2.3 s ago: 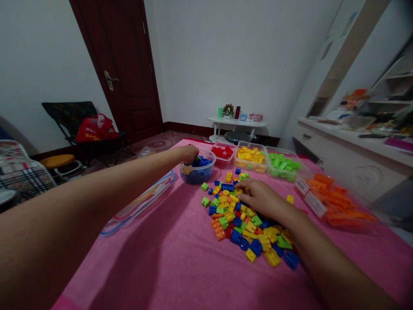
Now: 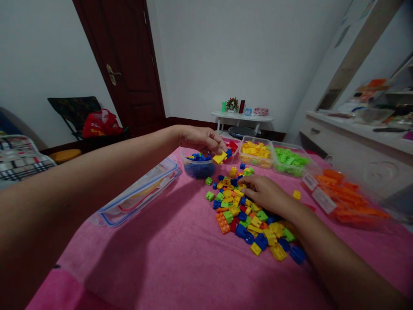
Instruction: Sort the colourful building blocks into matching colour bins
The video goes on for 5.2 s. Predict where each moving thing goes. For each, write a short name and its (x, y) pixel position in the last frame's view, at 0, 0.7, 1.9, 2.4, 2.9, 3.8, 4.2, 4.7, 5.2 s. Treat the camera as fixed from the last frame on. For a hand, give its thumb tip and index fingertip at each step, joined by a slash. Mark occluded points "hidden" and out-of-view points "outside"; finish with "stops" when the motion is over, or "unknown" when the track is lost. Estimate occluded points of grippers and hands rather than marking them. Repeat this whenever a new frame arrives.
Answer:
large yellow block: (220, 158) (221, 155) (234, 200) stops
small yellow block: hidden hidden hidden hidden hidden (256, 173) (255, 173) (253, 174) (267, 165)
left hand: (221, 154)/(227, 154) (222, 152)/(227, 152) (193, 156)/(195, 156) unknown
right hand: (244, 189)/(238, 183) (245, 189)/(238, 184) (244, 189)/(238, 185) (244, 189)/(238, 185) (244, 188)/(239, 186) (251, 180)/(243, 180) (252, 168)/(247, 170) (252, 179)/(245, 171) (264, 160)/(264, 160)

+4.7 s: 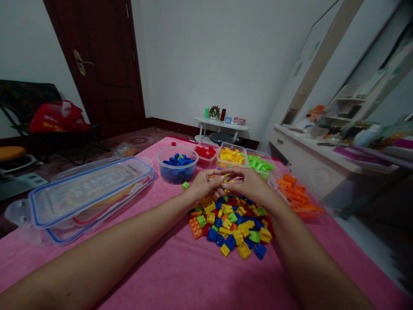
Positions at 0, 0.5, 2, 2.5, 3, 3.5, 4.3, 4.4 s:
small yellow block: (226, 179) (237, 171) hidden hidden hidden hidden hidden hidden
left hand: (229, 179)/(227, 175) (214, 167)/(214, 174) (214, 183)/(214, 185) stops
right hand: (224, 184)/(219, 176) (235, 166)/(235, 166) (225, 184)/(221, 176) (228, 178)/(227, 172) (228, 178)/(227, 174) (233, 174)/(232, 173) (240, 172)/(239, 171) (246, 168)/(245, 168)

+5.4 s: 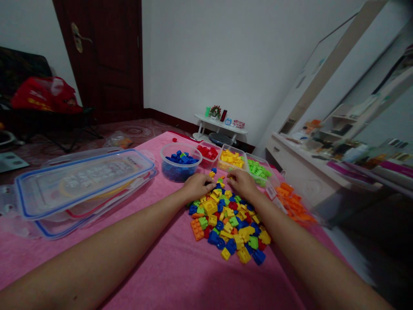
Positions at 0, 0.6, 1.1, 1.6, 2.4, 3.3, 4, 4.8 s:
small blue block: hidden hidden (250, 183) (257, 193) (249, 184) (221, 182) hidden hidden
left hand: (216, 185)/(215, 188) (217, 185)/(214, 187) (216, 185)/(215, 187) (217, 185)/(215, 187) (216, 185)/(215, 186) (217, 185)/(216, 186) (217, 183)/(213, 189) (220, 180)/(222, 177)
right hand: (230, 179)/(228, 178) (233, 187)/(230, 187) (248, 188)/(245, 184) (262, 201)/(258, 197) (247, 189)/(246, 184) (223, 186)/(219, 184) (235, 189)/(238, 196) (242, 186)/(244, 190)

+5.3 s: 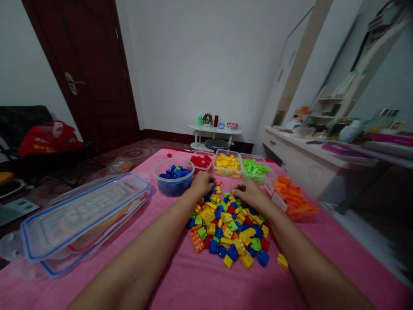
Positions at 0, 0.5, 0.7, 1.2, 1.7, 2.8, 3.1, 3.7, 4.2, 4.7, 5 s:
handful of blue blocks: (212, 183) (227, 173) (209, 165) hidden hidden (227, 183) (210, 160) hidden hidden hidden hidden
left hand: (214, 184)/(215, 179) (222, 167)/(226, 171) (209, 161)/(210, 164) (205, 171)/(207, 169) (211, 191)/(213, 189) (231, 167)/(234, 177) (211, 152)/(210, 160) (202, 161)/(200, 160) (203, 159)/(202, 159) (205, 161)/(205, 161) (207, 163)/(206, 164)
right hand: (233, 191)/(233, 196) (230, 185)/(229, 181) (232, 184)/(231, 182) (234, 185)/(233, 187) (229, 196)/(223, 194) (230, 177)/(228, 174) (230, 177)/(227, 175) (198, 220)/(198, 212) (185, 209)/(190, 194) (200, 205)/(202, 204) (215, 202)/(213, 199)

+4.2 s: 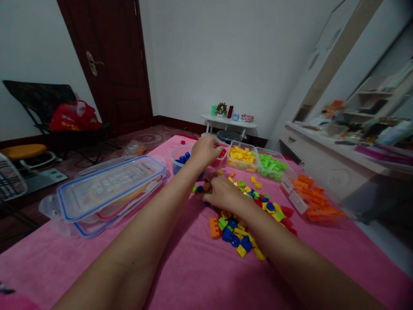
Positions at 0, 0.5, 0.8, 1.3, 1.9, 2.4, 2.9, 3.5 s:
left hand: (222, 148)/(220, 149) (224, 151)/(222, 151) (225, 153)/(223, 154) (225, 153)/(223, 153) (228, 159)/(227, 158) (226, 177)/(226, 177) (229, 202)/(232, 199) (227, 200)/(228, 195)
right hand: (200, 196)/(204, 182) (214, 194)/(216, 193) (231, 193)/(228, 190) (205, 194)/(206, 193) (215, 200)/(214, 196) (236, 191)/(232, 183) (239, 191)/(236, 184) (239, 190)/(237, 184)

